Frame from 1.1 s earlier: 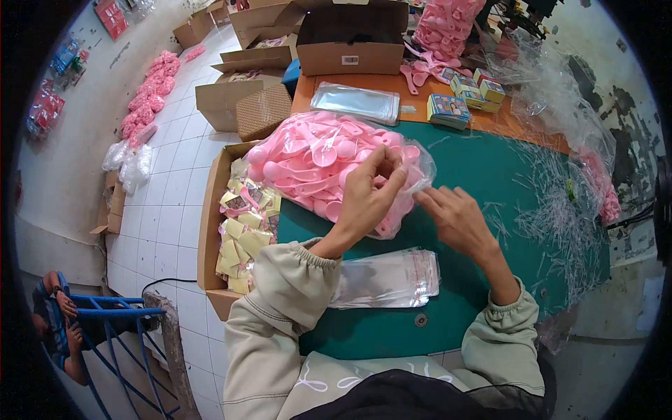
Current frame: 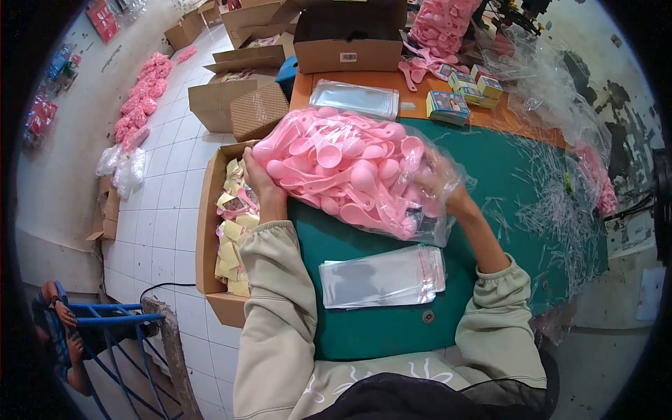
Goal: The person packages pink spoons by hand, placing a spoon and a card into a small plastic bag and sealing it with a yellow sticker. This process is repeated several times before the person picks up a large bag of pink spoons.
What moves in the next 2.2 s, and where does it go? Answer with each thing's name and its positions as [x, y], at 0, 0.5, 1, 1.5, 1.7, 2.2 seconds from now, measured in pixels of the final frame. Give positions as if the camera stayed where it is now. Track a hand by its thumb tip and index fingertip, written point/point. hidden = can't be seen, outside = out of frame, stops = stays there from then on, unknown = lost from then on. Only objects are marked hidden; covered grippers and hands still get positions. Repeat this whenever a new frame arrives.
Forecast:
small bunch of pink spoons: hidden [436, 179] [443, 218] [491, 191] [498, 182] [494, 175]
left hand: [247, 147]/[259, 144] [235, 154]/[252, 143] stops
right hand: [410, 179]/[418, 149] [427, 183]/[424, 177] [418, 203]/[421, 189] [489, 199]/[485, 187] [498, 183]/[496, 169] [415, 197]/[420, 162]

